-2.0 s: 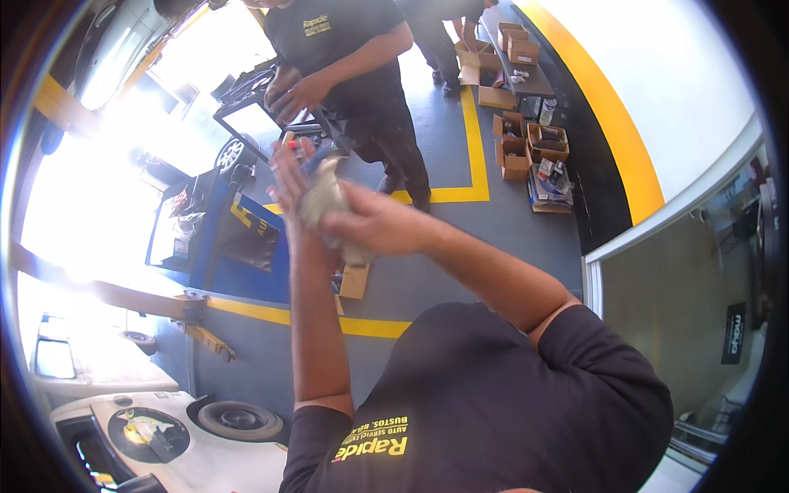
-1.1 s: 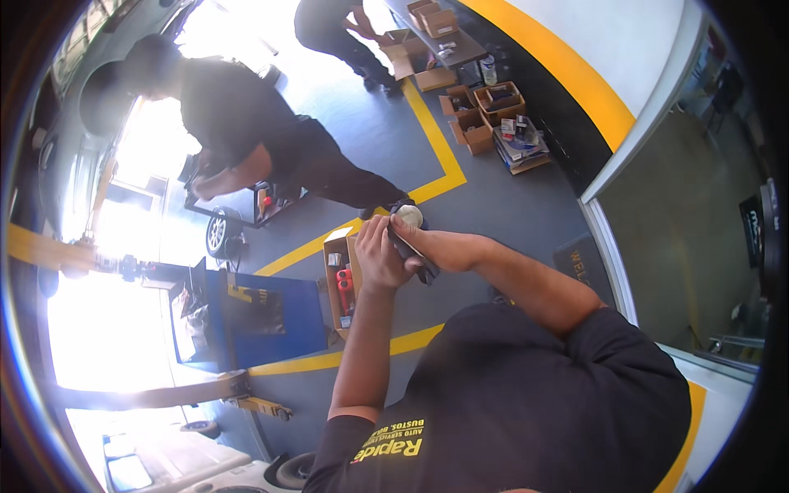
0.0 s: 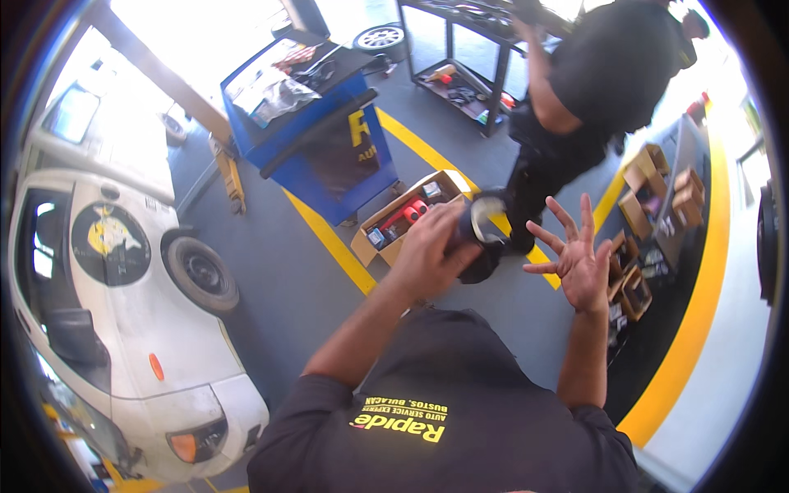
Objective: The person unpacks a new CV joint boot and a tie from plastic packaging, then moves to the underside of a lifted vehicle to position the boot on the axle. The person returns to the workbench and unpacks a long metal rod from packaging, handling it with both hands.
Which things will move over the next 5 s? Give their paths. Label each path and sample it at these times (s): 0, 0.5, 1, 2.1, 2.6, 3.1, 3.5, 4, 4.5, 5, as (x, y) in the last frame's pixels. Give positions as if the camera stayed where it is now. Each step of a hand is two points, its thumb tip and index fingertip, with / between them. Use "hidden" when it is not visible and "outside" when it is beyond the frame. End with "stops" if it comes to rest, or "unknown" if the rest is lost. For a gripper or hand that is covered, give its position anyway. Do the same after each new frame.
dark and gray cloth rag: (481, 234) (428, 161) (350, 126) (276, 89) (276, 89) (276, 89) (276, 89) (276, 89) (276, 89) hidden
black ribbed rubber boot: (276, 95) (276, 95) (276, 95) (313, 80) (264, 80) (250, 75) (247, 74) (236, 89) (232, 94) (254, 77)
clear plastic bag: (276, 95) (276, 95) (276, 95) (321, 81) (277, 88) (269, 84) (281, 72) (327, 48) (288, 74) (274, 86)
left hand: (475, 245)/(471, 208) (428, 165)/(423, 161) (350, 119)/(348, 115) (258, 65)/(262, 55) (251, 98)/(255, 85) (249, 100)/(260, 85) (235, 93)/(245, 77) (214, 100)/(219, 93) (203, 108)/(214, 94) (225, 90)/(251, 76)
right hand: (618, 237)/(580, 188) (456, 97)/(421, 104) (339, 61)/(319, 81) (326, 110)/(348, 97) (309, 82)/(330, 69) (280, 62)/(285, 55) (333, 36)/(331, 41) (372, 27)/(378, 24) (310, 45)/(323, 46) (242, 87)/(252, 72)

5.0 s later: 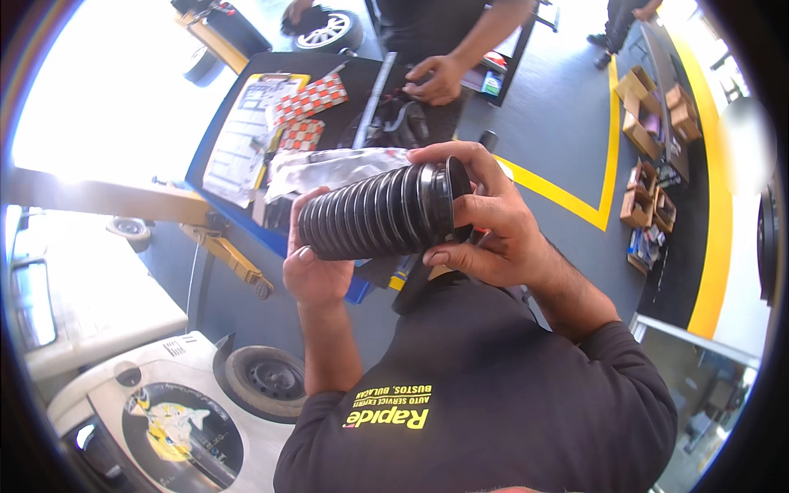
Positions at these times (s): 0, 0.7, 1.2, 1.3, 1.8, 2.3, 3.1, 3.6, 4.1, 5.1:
black ribbed rubber boot: (382, 212) (674, 197) (706, 168) (698, 149) (656, 48) (608, 13) outside outside outside outside
left hand: (302, 252)/(318, 187) (646, 197)/(640, 155) (683, 164)/(675, 137) (678, 147)/(673, 123) (627, 55)/(632, 38) (594, 14)/(594, 4) outside outside outside outside
right hand: (424, 272)/(435, 231) (684, 225)/(692, 214) (706, 190)/(717, 180) (699, 171)/(711, 160) (666, 77)/(668, 64) (617, 34)/(611, 33) outside outside outside outside

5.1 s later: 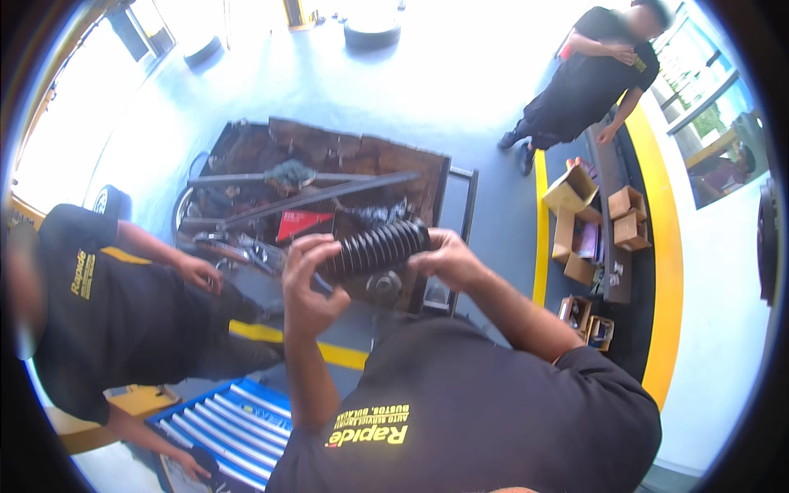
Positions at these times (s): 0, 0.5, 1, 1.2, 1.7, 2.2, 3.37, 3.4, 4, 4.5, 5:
black ribbed rubber boot: (376, 249) (325, 254) (306, 304) (314, 312) (320, 317) (330, 313) (386, 265) (392, 263) (544, 217) (517, 176) (475, 154)
white zip tie: hidden (412, 228) (334, 144) (303, 133) (299, 152) stops
left hand: (335, 287)/(337, 248) (290, 288)/(281, 245) (293, 340)/(276, 313) (301, 351)/(283, 322) (285, 338)/(282, 290) (296, 326)/(292, 279) (355, 301)/(337, 263) (362, 298)/(344, 260) (547, 226)/(522, 206) (525, 176)/(500, 166) (492, 143)/(464, 135)
right hand: (410, 263)/(404, 251) (451, 200)/(448, 197) (355, 128)/(353, 126) (322, 128)/(321, 124) (392, 265)/(377, 256) (409, 332)/(371, 324) (409, 282)/(404, 271) (413, 279)/(410, 269) (562, 222)/(548, 218) (542, 171)/(531, 174) (485, 155)/(479, 163)

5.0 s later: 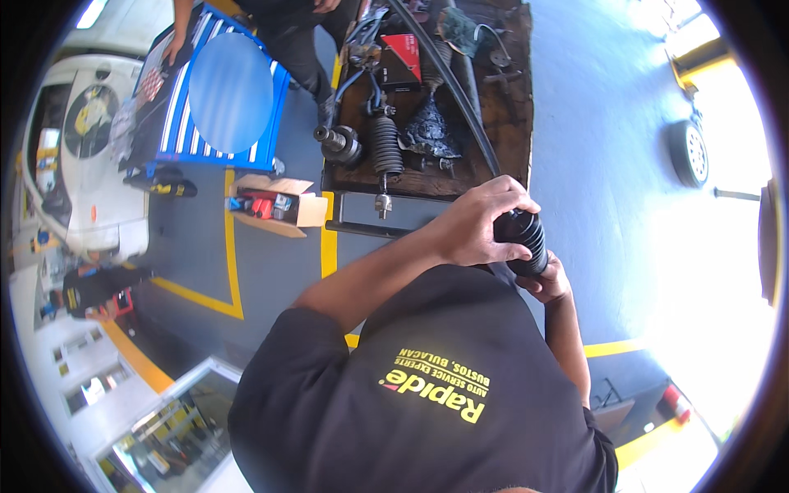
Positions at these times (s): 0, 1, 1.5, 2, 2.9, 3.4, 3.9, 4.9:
black ribbed rubber boot: (521, 240) (457, 149) (442, 158) (408, 225) (345, 241) (369, 152) (352, 150) (362, 136)
white zip tie: hidden hidden hidden hidden (444, 194) (525, 117) (534, 98) (535, 97)
left hand: (527, 258)/(535, 212) (448, 155)/(403, 127) (446, 179)/(382, 136) (424, 246)/(344, 213) (333, 253)/(299, 237) (378, 136)/(344, 125) (359, 143)/(338, 114) (371, 130)/(351, 102)
right hand: (531, 262)/(520, 255) (526, 165)/(512, 157) (480, 183)/(464, 183) (443, 231)/(426, 212) (499, 179)/(496, 184) (532, 125)/(529, 129) (545, 117)/(541, 118) (548, 118)/(544, 118)

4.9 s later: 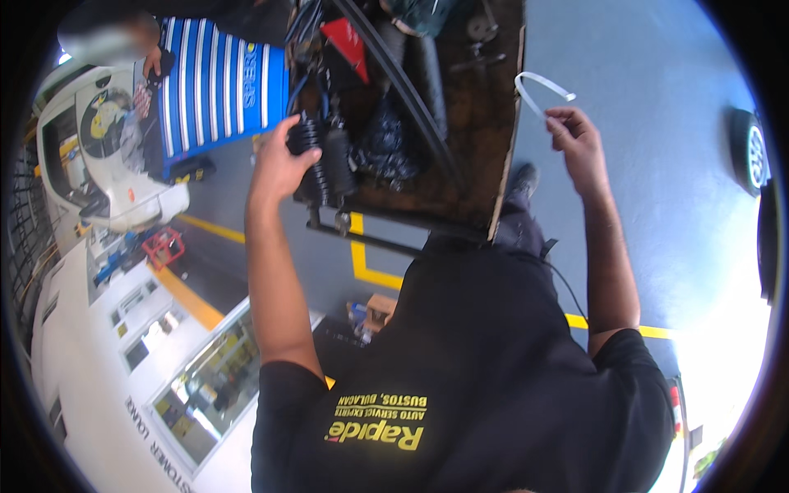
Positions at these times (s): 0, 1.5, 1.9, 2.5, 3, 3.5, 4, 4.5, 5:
black ribbed rubber boot: (311, 160) (622, 254) (715, 245) hidden hidden hidden hidden hidden hidden
left hand: (318, 154)/(297, 120) (606, 254)/(611, 204) (701, 261)/(715, 219) unknown
right hand: (548, 118)/(545, 114) (621, 295)/(650, 252) (716, 268)/(727, 231) unknown

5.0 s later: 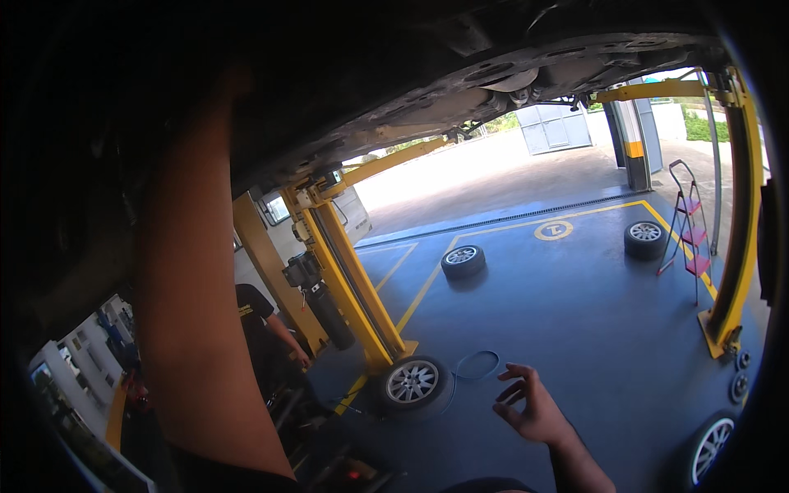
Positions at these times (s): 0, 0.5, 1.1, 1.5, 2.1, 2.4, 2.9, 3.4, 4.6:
left hand: (252, 43)/(240, 7) (263, 47)/(244, 7) (275, 44)/outside (271, 48)/(238, 4) (271, 46)/outside (272, 43)/outside (273, 45)/outside (276, 45)/outside (273, 53)/(260, 11)
right hand: (497, 410)/(509, 367) (504, 410)/(514, 367) (509, 412)/(518, 369) (505, 408)/(509, 363) (259, 75)/(261, 48) (270, 30)/(273, 37) (278, 15)/(267, 25) (288, 22)/(274, 30) (359, 149)/(338, 97)

